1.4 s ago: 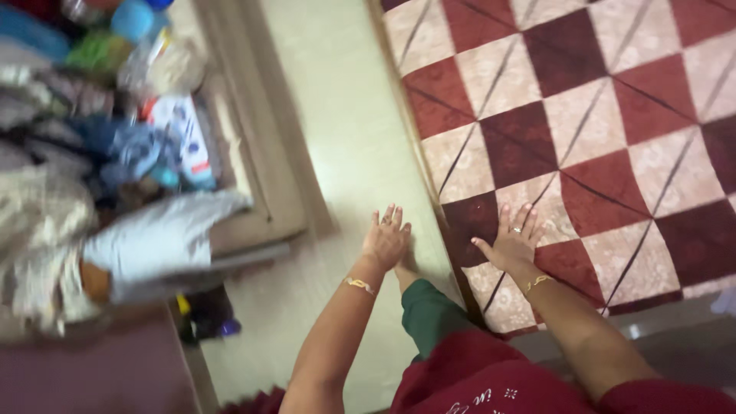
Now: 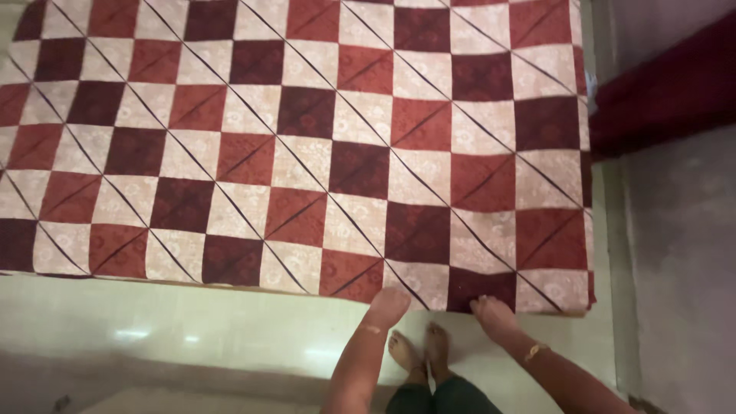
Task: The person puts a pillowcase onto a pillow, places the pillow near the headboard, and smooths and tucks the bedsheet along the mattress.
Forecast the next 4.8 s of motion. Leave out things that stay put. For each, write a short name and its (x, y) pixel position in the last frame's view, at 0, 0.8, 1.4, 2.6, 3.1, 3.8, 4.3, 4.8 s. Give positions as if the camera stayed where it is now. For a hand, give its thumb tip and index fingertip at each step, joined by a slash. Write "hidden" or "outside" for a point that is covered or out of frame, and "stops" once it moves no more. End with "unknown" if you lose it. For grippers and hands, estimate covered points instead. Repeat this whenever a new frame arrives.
red and cream checkered bedsheet: (316, 149) (287, 153) (214, 156) (125, 138) (79, 123) outside outside outside
left hand: (401, 303)/(400, 304) (323, 280)/(324, 280) (187, 274)/(189, 264) (123, 273)/(125, 275) (50, 248)/(53, 247) outside (10, 158)/outside (29, 197)/(30, 191)
right hand: (478, 313)/(474, 309) (411, 288)/(412, 289) (290, 279)/(291, 275) (196, 282)/(203, 278) (138, 251)/(140, 247) outside (160, 111)/(186, 104) outside

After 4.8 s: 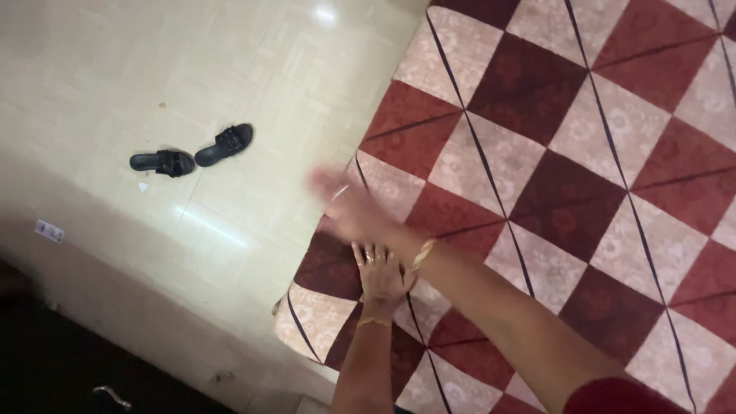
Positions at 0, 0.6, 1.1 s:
left hand: (409, 265)/(394, 244) (420, 233)/(401, 200) outside
right hand: (335, 208)/(331, 166) (453, 274)/(438, 260) (573, 379)/(569, 355)

